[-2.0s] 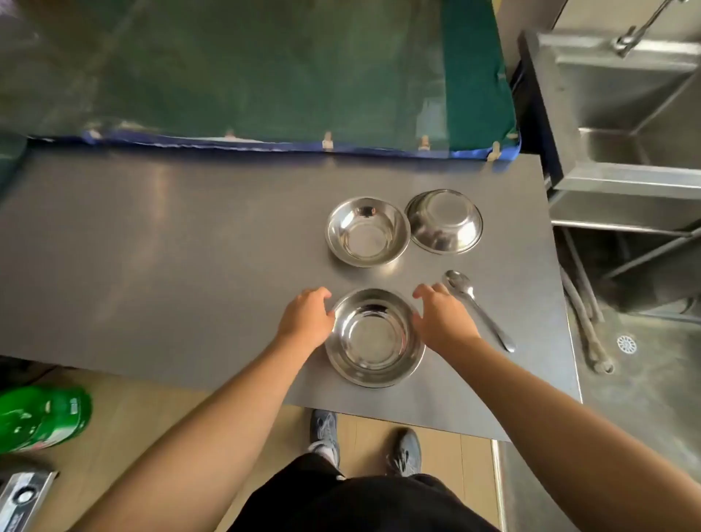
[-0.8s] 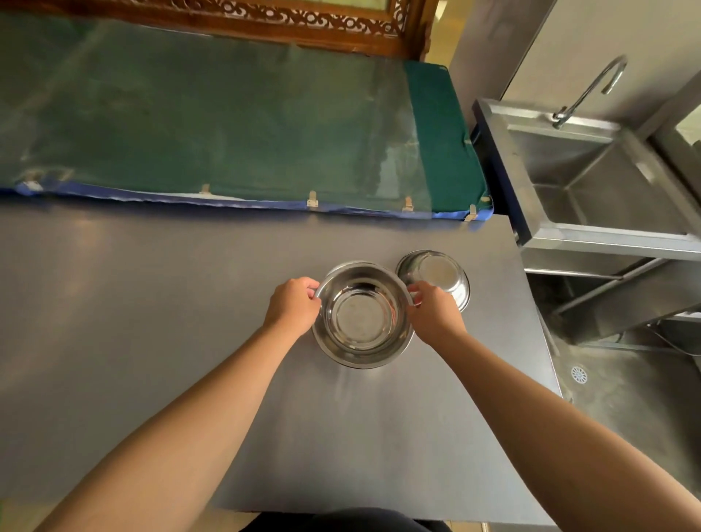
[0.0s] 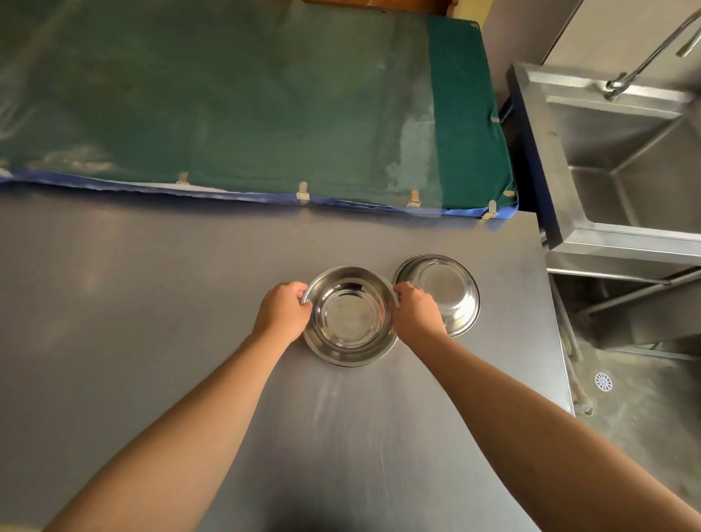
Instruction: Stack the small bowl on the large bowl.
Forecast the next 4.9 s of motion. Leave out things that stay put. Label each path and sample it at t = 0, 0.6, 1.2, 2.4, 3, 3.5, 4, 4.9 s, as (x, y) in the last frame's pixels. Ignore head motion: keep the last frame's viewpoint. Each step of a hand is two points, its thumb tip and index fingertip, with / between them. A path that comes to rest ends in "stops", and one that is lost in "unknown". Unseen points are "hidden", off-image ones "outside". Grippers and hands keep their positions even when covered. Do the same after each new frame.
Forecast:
wide steel bowl: (350, 316) (339, 325) (339, 333) (339, 333) (339, 333) (339, 333) (339, 333) hidden
small steel bowl: (439, 292) (439, 292) (439, 292) (435, 281) (424, 254) (371, 272) (340, 307) (339, 324)
left hand: (303, 304)/(308, 293) (300, 305)/(297, 301) (407, 279)/(396, 265) (440, 250)/(412, 269) (374, 239)/(380, 235) (315, 282)/(320, 259) (286, 315)/(299, 299) (297, 338)/(291, 311)
right hand: (406, 306)/(397, 297) (385, 313)/(385, 308) (452, 304)/(468, 290) (480, 290)/(477, 288) (481, 274)/(470, 261) (429, 291)/(428, 264) (390, 321)/(384, 298) (402, 351)/(398, 327)

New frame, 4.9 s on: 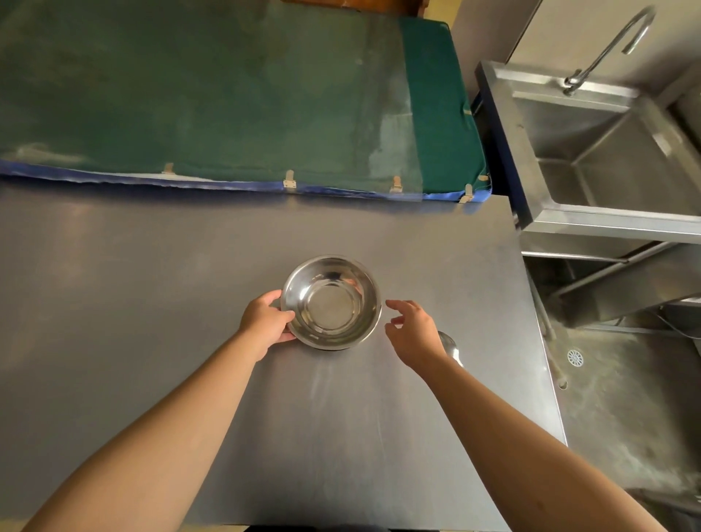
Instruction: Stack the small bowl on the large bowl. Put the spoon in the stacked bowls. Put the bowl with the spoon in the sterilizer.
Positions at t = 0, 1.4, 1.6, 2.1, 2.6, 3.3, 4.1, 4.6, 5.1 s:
small steel bowl: (331, 303) (376, 326) (376, 326) (376, 326) (376, 326) (377, 327) (402, 311) (648, 341) hidden
metal spoon: (452, 353) (466, 360) (461, 341) (396, 328) (388, 340) (396, 340) (425, 334) outside hidden
left hand: (291, 317)/(284, 293) (341, 345)/(325, 323) (340, 345)/(325, 323) (336, 346)/(324, 325) (333, 337)/(324, 319) (333, 312)/(329, 297) (349, 291)/(356, 276) (559, 269)/(572, 257) unknown
right hand: (392, 323)/(388, 302) (478, 377)/(476, 373) (468, 354)/(468, 351) (414, 337)/(407, 328) (403, 340)/(399, 338) (427, 325)/(429, 310) (462, 327)/(463, 318) outside unknown

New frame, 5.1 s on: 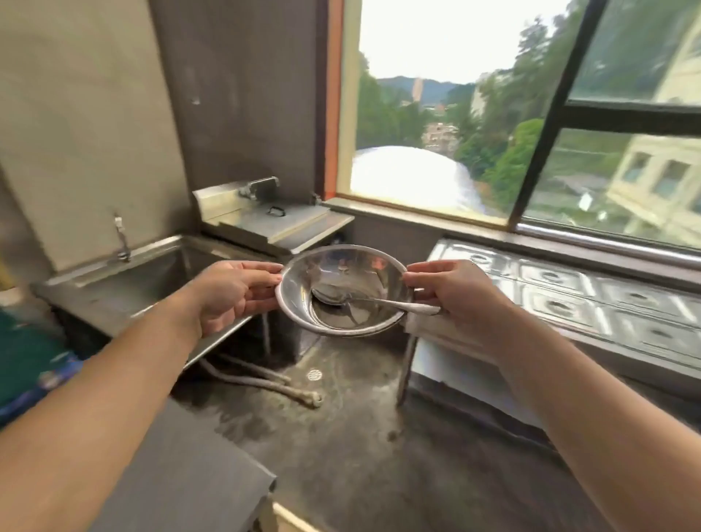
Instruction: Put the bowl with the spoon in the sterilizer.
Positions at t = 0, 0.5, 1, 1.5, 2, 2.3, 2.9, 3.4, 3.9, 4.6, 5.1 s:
small steel bowl: (345, 290) (682, 308) outside outside outside outside outside outside outside outside outside
metal spoon: (373, 301) outside outside outside outside outside outside outside outside outside outside
left hand: (275, 282)/(284, 275) (598, 276)/(605, 271) outside outside outside outside outside outside outside outside outside
right hand: (402, 283)/(402, 276) outside outside outside outside outside unknown

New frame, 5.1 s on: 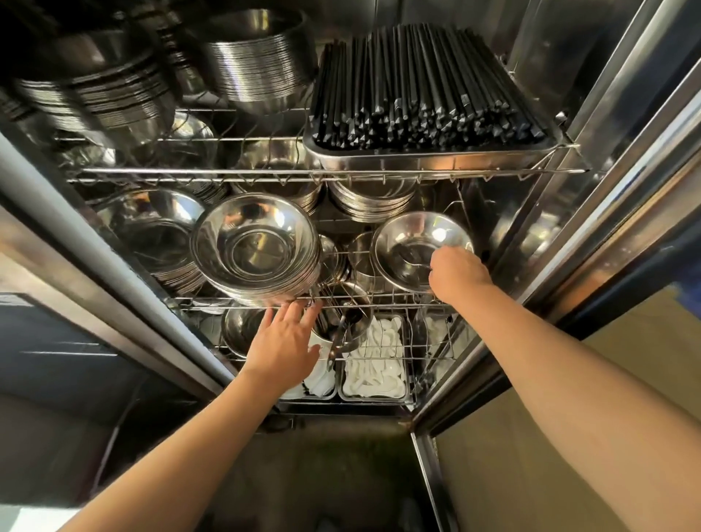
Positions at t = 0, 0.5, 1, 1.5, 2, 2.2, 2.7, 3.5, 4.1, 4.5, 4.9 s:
small steel bowl: (422, 251) (422, 251) (422, 251) (422, 251) (422, 251) (422, 251) (422, 251) (420, 251) (400, 259) (379, 263) (375, 263)
metal spoon: (423, 264) (401, 286) (370, 349) (363, 336) (353, 341) (355, 345) (349, 333) hidden hidden hidden hidden
left hand: (322, 343)/(316, 294) (322, 346)/(314, 296) (319, 343)/(315, 296) (319, 342)/(314, 295) (320, 343)/(314, 297) (321, 344)/(314, 297) (328, 342)/(316, 295) (417, 303)/(402, 246) (392, 301)/(378, 255) (367, 301)/(359, 259) (360, 302)/(350, 264)
right hand: (440, 270)/(439, 270) (419, 286)/(410, 294) (375, 355)/(374, 365) (369, 342)/(369, 341) (358, 340)/(361, 339) (355, 343)/(362, 342) (380, 333)/(386, 327) (436, 306)/(457, 249) (418, 304)/(437, 256) (393, 311)/(413, 266) (386, 311)/(411, 260)

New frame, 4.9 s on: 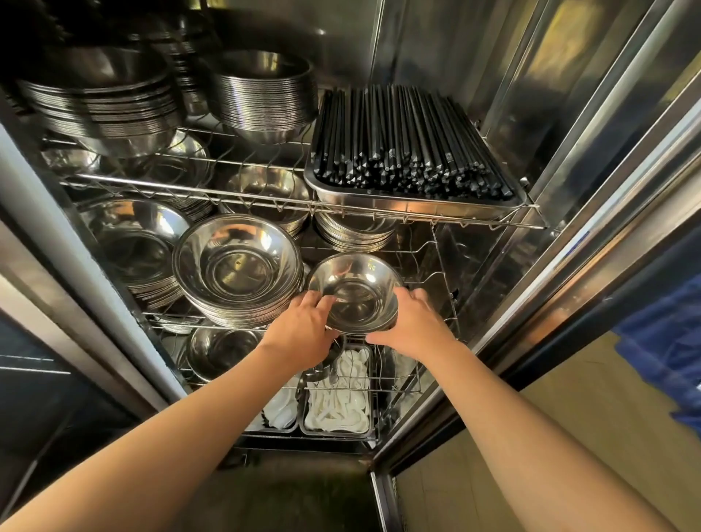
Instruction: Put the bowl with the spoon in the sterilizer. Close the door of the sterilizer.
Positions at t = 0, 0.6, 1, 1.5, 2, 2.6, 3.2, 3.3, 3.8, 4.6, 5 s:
glass sterilizer door with steel handle: (608, 384) (608, 384) (608, 384) (608, 384) (608, 384) hidden hidden hidden hidden (176, 411) (213, 289)
left hand: (338, 329)/(330, 292) (337, 327)/(326, 302) (335, 330)/(327, 299) (372, 383)/(368, 362) outside unknown
right hand: (363, 340)/(389, 292) (356, 340)/(391, 275) (356, 340)/(388, 281) (442, 408)/(451, 404) outside unknown

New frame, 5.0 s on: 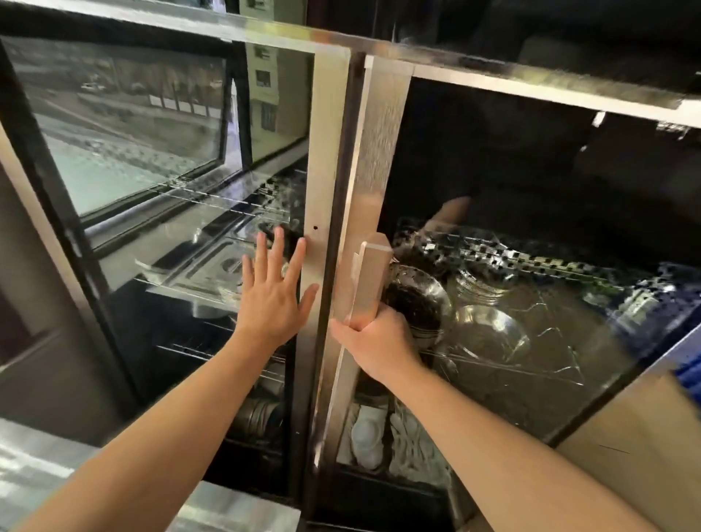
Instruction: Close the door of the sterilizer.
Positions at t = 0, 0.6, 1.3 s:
glass sterilizer door with steel handle: (504, 296) (488, 286) (501, 299)
right hand: (331, 321)/(341, 324) (337, 298)/(338, 288) (334, 301)/(342, 303)

